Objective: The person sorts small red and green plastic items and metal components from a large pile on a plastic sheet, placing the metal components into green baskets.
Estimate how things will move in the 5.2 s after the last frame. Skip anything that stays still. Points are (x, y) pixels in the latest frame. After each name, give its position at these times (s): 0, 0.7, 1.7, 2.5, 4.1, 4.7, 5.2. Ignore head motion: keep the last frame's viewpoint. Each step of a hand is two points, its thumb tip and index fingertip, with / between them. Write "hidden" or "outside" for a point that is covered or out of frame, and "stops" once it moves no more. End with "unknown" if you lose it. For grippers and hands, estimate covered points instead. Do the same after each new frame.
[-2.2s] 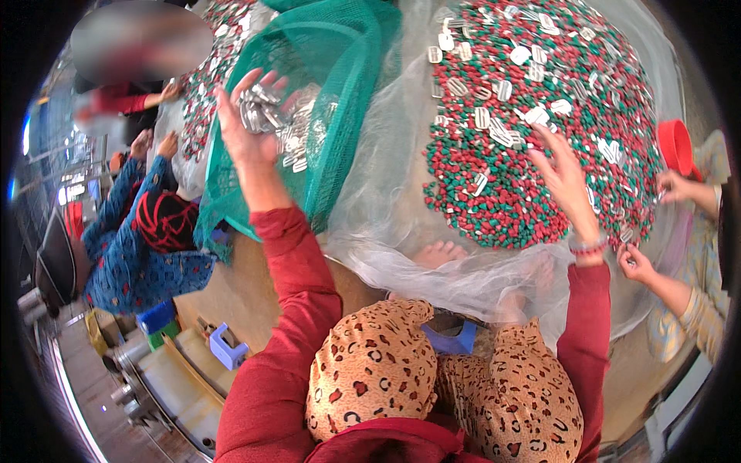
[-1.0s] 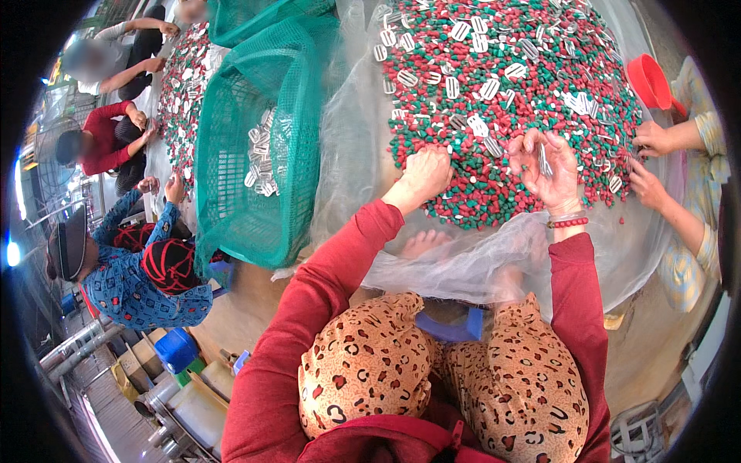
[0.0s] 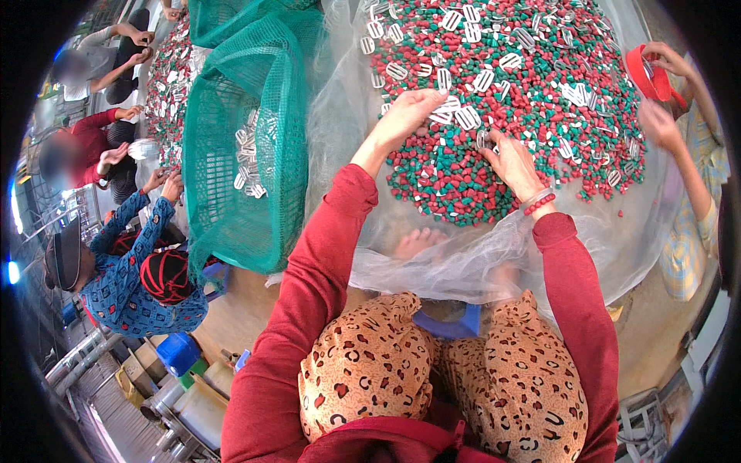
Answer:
handful of silver metal buckles: (443, 109) (470, 120) (383, 112) (412, 110) (427, 119) (418, 130) (432, 132)
small stack of silver metal buckles: (484, 140) (585, 159) hidden (528, 143) (538, 158) (489, 163) (483, 167)
left hand: (444, 94)/(449, 107) (470, 130)/(467, 112) (385, 113)/(400, 74) (421, 120)/(405, 113) (425, 131)/(413, 118) (417, 135)/(414, 123) (440, 138)/(436, 117)
right hand: (486, 150)/(490, 139) (599, 129)/(580, 135) (526, 158)/(535, 142) (521, 144)/(522, 139) (534, 143)/(530, 139) (496, 165)/(491, 142) (485, 164)/(486, 148)

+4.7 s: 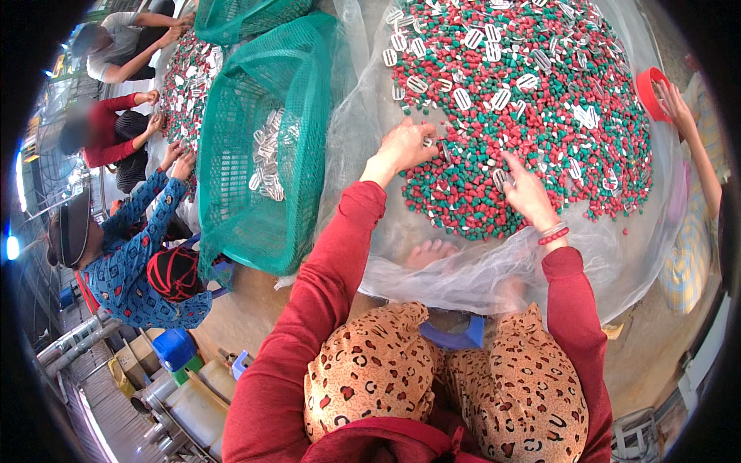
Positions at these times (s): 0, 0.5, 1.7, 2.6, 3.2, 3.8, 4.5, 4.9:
handful of silver metal buckles: (435, 144) (448, 146) (236, 162) hidden hidden hidden hidden hidden
a few silver metal buckles: hidden hidden hidden hidden hidden (501, 156) (513, 177) (521, 169)
left hand: (434, 149)/(432, 136) (456, 152)/(453, 132) (203, 154)/(196, 150) (423, 146)/(426, 132) (439, 163)/(440, 162) (442, 157)/(446, 145) (426, 164)/(427, 144) (409, 168)/(415, 151)
right hand: (508, 182)/(504, 159) (498, 180)/(499, 165) (467, 167)/(458, 145) (459, 162)/(449, 137) (452, 164)/(452, 154) (497, 159)/(495, 154) (515, 164)/(505, 154) (521, 159)/(513, 150)

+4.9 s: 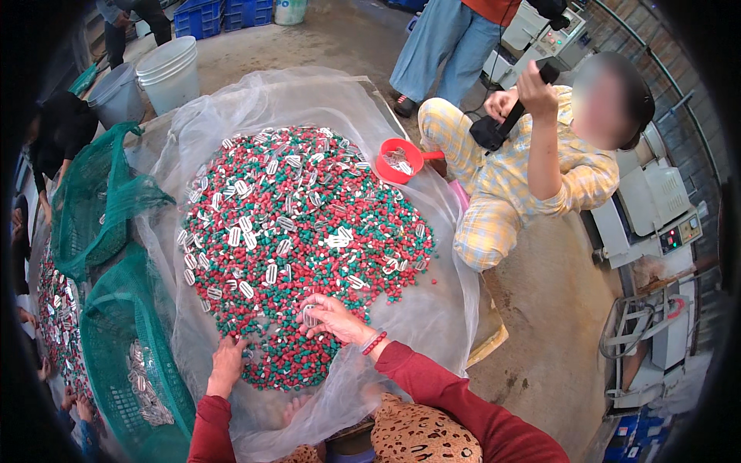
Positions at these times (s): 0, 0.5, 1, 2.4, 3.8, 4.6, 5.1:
a few silver metal buckles: (310, 315) (306, 315) (304, 317) (293, 322) (294, 317) (287, 322) (267, 358)
left hand: (244, 361)/(240, 345) (247, 357)/(240, 343) (254, 336)/(248, 328) (253, 339)/(257, 340) (262, 343)/(266, 343) (263, 342)/(267, 342) (244, 331)/(273, 336)
right hand: (304, 309)/(297, 306) (304, 307)/(296, 304) (304, 314)/(293, 303) (295, 318)/(287, 308) (294, 316)/(289, 310) (290, 319)/(284, 315) (267, 354)/(258, 344)

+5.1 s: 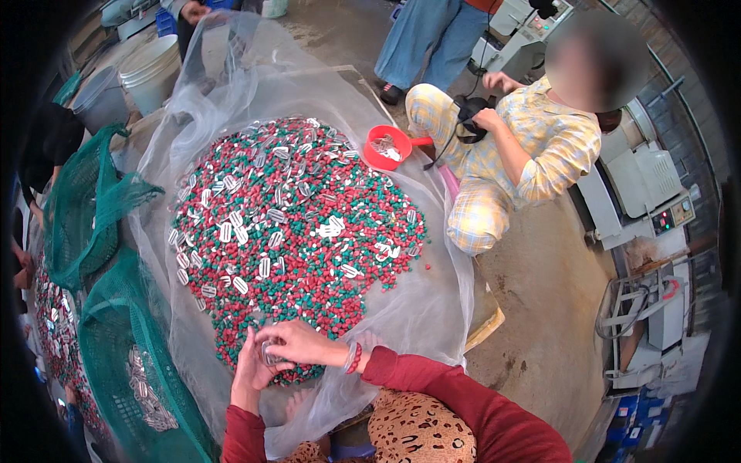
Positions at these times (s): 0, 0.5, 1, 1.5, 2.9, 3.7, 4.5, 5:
a few silver metal buckles: (270, 352) (238, 365) hidden hidden hidden hidden hidden hidden
handful of silver metal buckles: hidden hidden hidden hidden (264, 283) (237, 313) (268, 302) (294, 283)
left hand: (246, 326)/(275, 329) (227, 344)/(243, 337) (91, 376)/(76, 374) (254, 274)/(235, 255) (263, 269)/(276, 273) (235, 304)/(238, 306) (267, 295)/(264, 300) (292, 277)/(292, 275)
right hand: (270, 348)/(261, 338) (273, 319)/(263, 300) (338, 233)/(343, 199) (332, 252)/(351, 206) (327, 295)/(326, 291) (308, 300)/(304, 301) (323, 282)/(319, 275) (336, 272)/(329, 261)

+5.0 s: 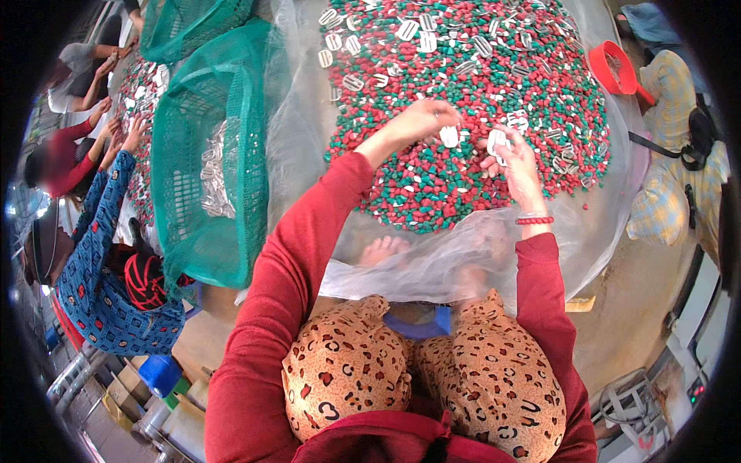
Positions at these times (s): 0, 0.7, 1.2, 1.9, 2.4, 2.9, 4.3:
handful of silver metal buckles: (447, 130) (389, 141) (413, 152) hidden hidden hidden hidden
small stack of silver metal buckles: (498, 145) (492, 131) (428, 144) hidden hidden hidden hidden
handful of silver metal buckles: hidden hidden hidden hidden hidden (417, 136) (354, 152)
small stack of silver metal buckles: hidden hidden hidden hidden (485, 124) (452, 147) (431, 113)
left hand: (448, 123)/(449, 121) (384, 104)/(396, 126) (398, 113)/(434, 123) (276, 108)/(262, 89) (369, 70)/(348, 55) (426, 143)/(431, 128) (362, 125)/(373, 138)
right hand: (498, 144)/(494, 128) (488, 138)/(493, 134) (449, 143)/(437, 125) (526, 117)/(533, 92) (490, 131)/(495, 99) (442, 155)/(442, 134) (439, 119)/(443, 116)

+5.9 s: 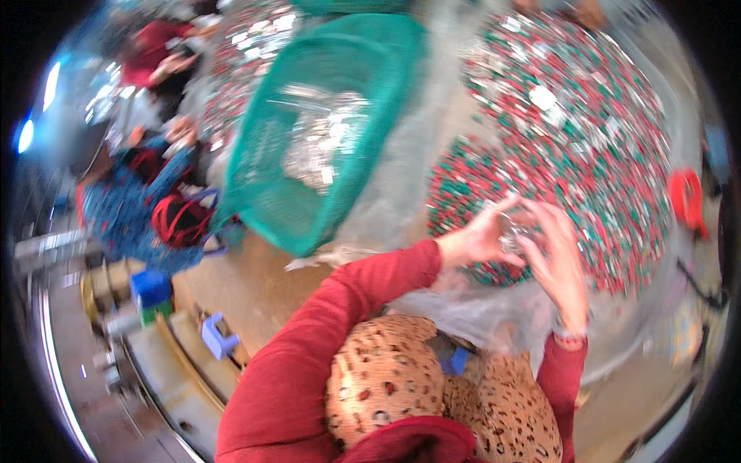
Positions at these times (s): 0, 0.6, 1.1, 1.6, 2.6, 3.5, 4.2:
a few silver metal buckles: hidden hidden hidden hidden (523, 184) (510, 215) (513, 216)
small stack of silver metal buckles: hidden hidden hidden (611, 244) (567, 226) (557, 226) (571, 254)
left hand: (513, 195)/(531, 207) (480, 136)/(483, 121) (486, 184)/(497, 166) (504, 185)/(498, 175) (525, 190)/(520, 171) (525, 210)/(514, 193) (526, 210)/(520, 194)
right hand: (532, 237)/(531, 204) (489, 230)/(483, 206) (547, 226)/(558, 200) (603, 239)/(617, 243) (578, 215)/(571, 199) (548, 231)/(555, 213) (577, 235)/(574, 232)

